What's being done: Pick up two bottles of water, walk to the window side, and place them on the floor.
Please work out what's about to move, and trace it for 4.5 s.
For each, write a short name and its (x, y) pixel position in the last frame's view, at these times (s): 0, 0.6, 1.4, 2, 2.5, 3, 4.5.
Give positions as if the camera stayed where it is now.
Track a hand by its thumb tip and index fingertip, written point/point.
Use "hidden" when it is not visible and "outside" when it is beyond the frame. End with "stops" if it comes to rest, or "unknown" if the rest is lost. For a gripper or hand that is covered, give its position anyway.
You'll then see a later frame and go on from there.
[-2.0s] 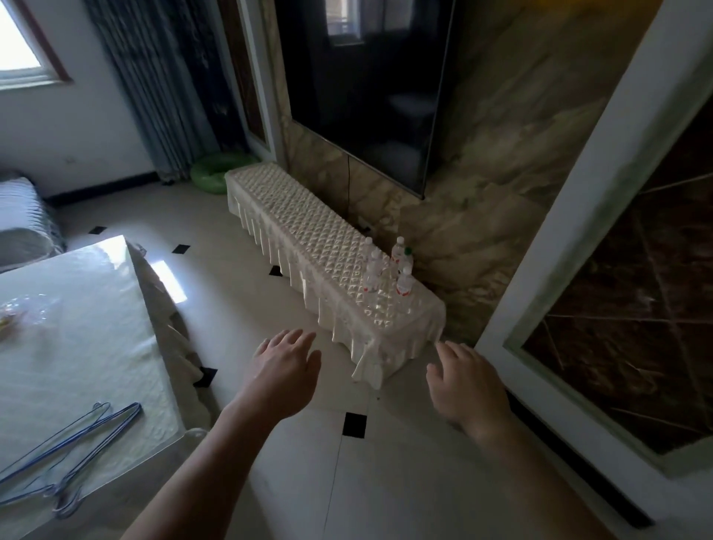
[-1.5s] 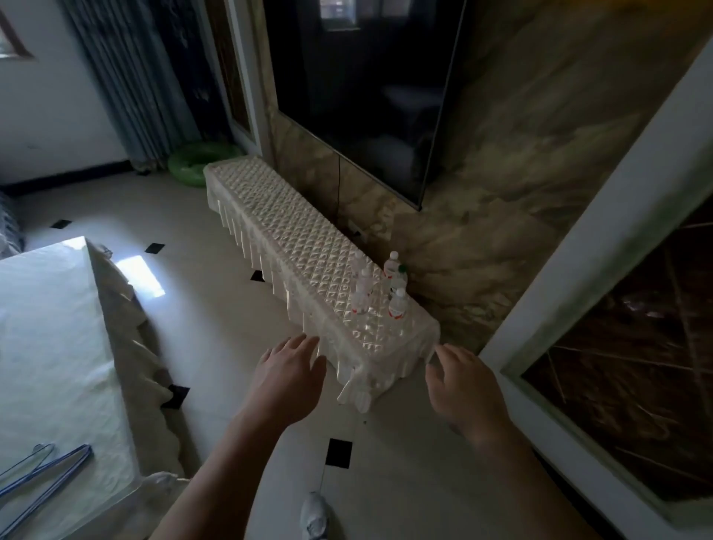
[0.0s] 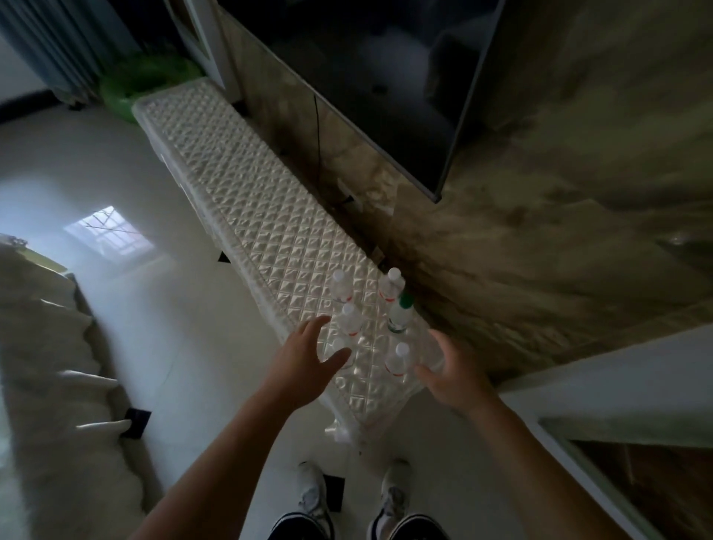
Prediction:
clear water bottle with white cap: (338, 351) (338, 354) (333, 346) (290, 297) (61, 267) outside outside
clear water bottle with white cap: (399, 360) (399, 359) (406, 343) (401, 287) (181, 236) outside outside
left hand: (351, 349)/(331, 313) (352, 370)/(334, 336) (341, 361)/(332, 328) (302, 320)/(281, 267) (31, 288)/(18, 235) outside outside
right hand: (408, 361)/(427, 327) (386, 370)/(408, 343) (387, 353)/(403, 330) (385, 318)/(394, 277) (138, 274)/(168, 202) outside outside

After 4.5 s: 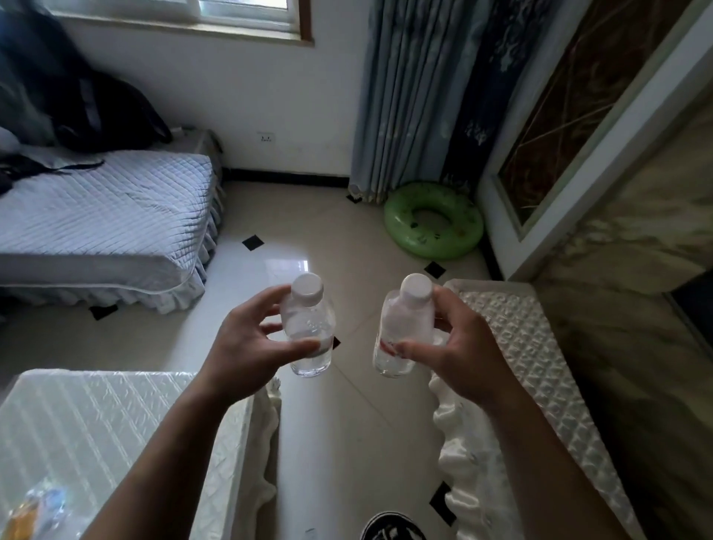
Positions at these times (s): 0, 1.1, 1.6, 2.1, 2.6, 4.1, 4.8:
clear water bottle with white cap: (309, 324) (280, 100) (254, 67) (241, 45) (227, 47) (256, 170) (255, 171)
clear water bottle with white cap: (404, 325) (325, 103) (291, 65) (270, 43) (248, 44) (271, 172) (270, 172)
left hand: (324, 347)/(312, 290) (287, 107)/(277, 96) (258, 71)/(251, 63) (244, 53)/(240, 39) (227, 54)/(228, 43) (257, 174)/(257, 169) (253, 177)/(256, 167)
right hand: (392, 348)/(406, 294) (321, 115)/(326, 96) (288, 73)/(294, 61) (270, 51)/(271, 39) (247, 51)/(250, 42) (266, 175)/(272, 172) (266, 176)/(272, 170)

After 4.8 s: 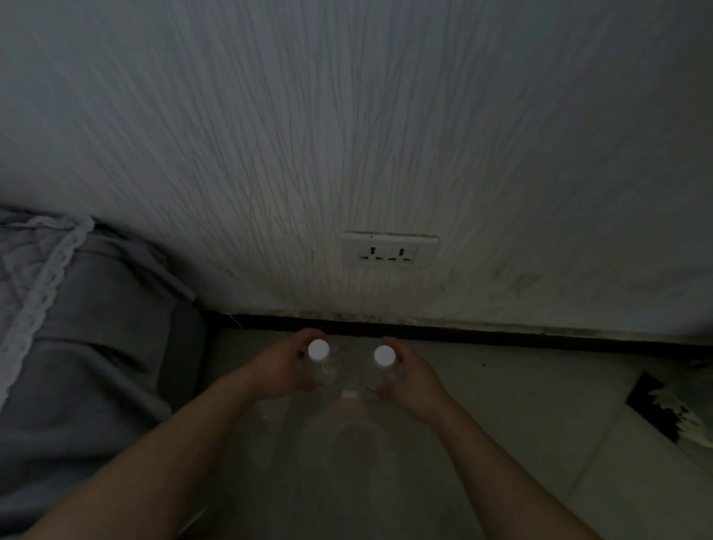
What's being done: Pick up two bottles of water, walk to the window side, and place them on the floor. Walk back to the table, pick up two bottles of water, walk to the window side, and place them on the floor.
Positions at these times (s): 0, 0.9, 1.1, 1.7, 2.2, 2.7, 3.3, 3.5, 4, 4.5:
left hand: (314, 389)/(325, 341) (322, 84)/(291, 106) unknown
right hand: (371, 394)/(385, 341) (523, 210)/(516, 170) unknown

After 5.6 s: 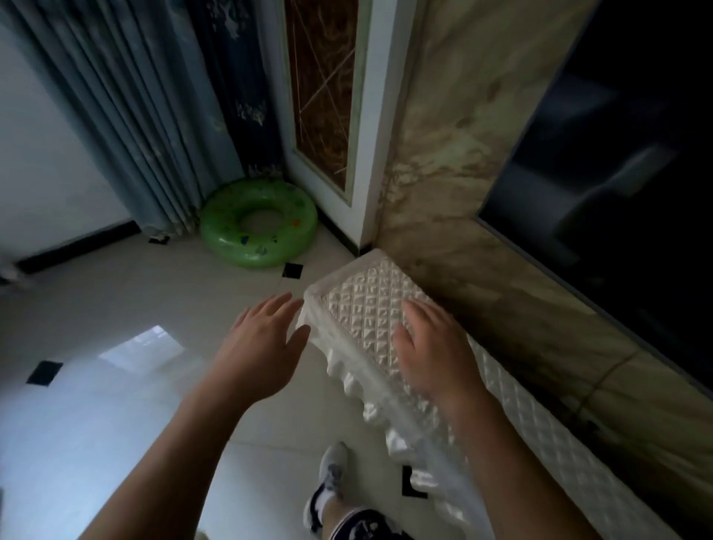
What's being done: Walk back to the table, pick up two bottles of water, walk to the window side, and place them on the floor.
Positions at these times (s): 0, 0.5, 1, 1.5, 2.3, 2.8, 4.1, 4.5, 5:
left hand: (309, 325)/(303, 294) (417, 524)/(399, 456) outside outside unknown
right hand: (399, 322)/(401, 296) (558, 533)/(536, 469) outside outside unknown

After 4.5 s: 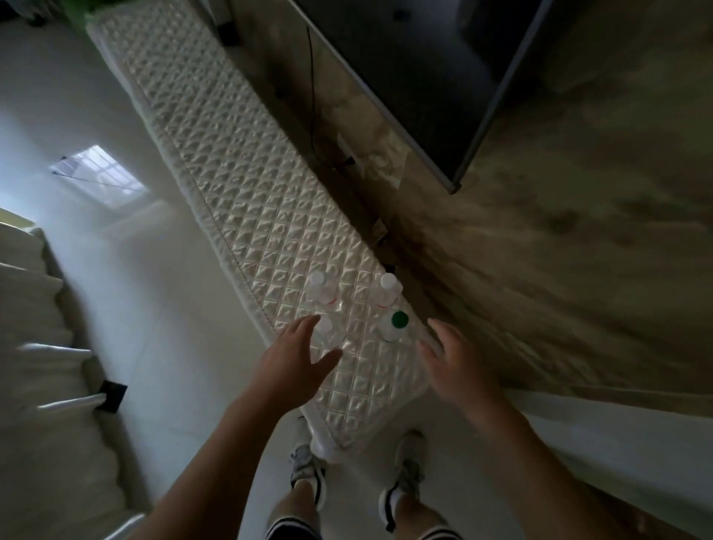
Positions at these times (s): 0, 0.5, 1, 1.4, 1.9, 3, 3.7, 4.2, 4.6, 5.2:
clear water bottle with white cap: (328, 333) (328, 333) (327, 330) (330, 331) (328, 332) outside outside outside outside outside
water bottle with green cap and label: (393, 326) (393, 326) (392, 326) (393, 326) (405, 327) (264, 335) outside outside outside outside
left hand: (342, 348)/(321, 309) (346, 351)/(322, 306) (343, 343)/(324, 309) (343, 344)/(327, 309) (346, 349)/(326, 303) (71, 454)/outside outside outside outside outside
right hand: (419, 339)/(427, 316) (386, 335)/(409, 304) (377, 338)/(394, 312) (380, 338)/(391, 318) (389, 341)/(404, 312) (232, 401)/(224, 330) outside outside outside outside

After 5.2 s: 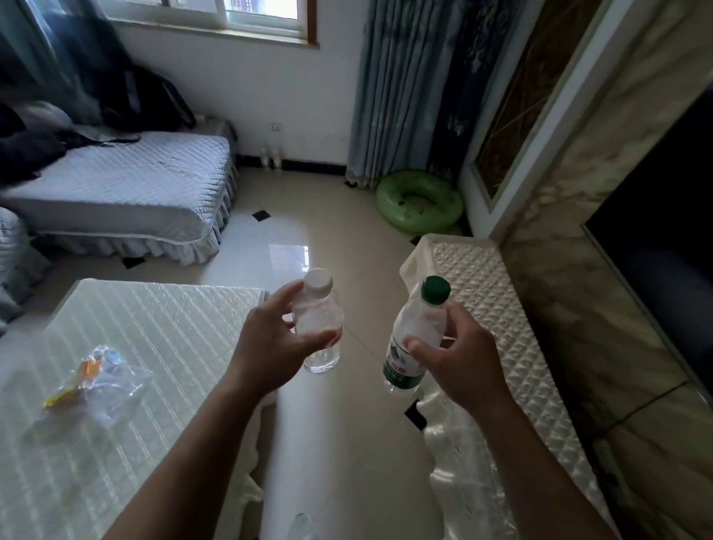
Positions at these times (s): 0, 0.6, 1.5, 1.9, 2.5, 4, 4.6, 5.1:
clear water bottle with white cap: (319, 321) (322, 188) (294, 88) (298, 71) (299, 47) (309, 85) (314, 142) (316, 158)
water bottle with green cap and label: (416, 334) (385, 197) (331, 86) (330, 70) (325, 46) (323, 87) (323, 141) (327, 160)
left hand: (340, 334)/(323, 283) (335, 192)/(327, 169) (302, 90)/(292, 78) (305, 71)/(295, 63) (304, 48)/(298, 41) (313, 86)/(311, 82) (316, 144)/(315, 140) (318, 161)/(318, 156)
right hand: (406, 341)/(423, 310) (377, 202)/(389, 185) (327, 87)/(334, 81) (326, 71)/(332, 64) (322, 45)/(325, 43) (319, 89)/(323, 85) (320, 144)/(324, 139) (324, 162)/(327, 158)

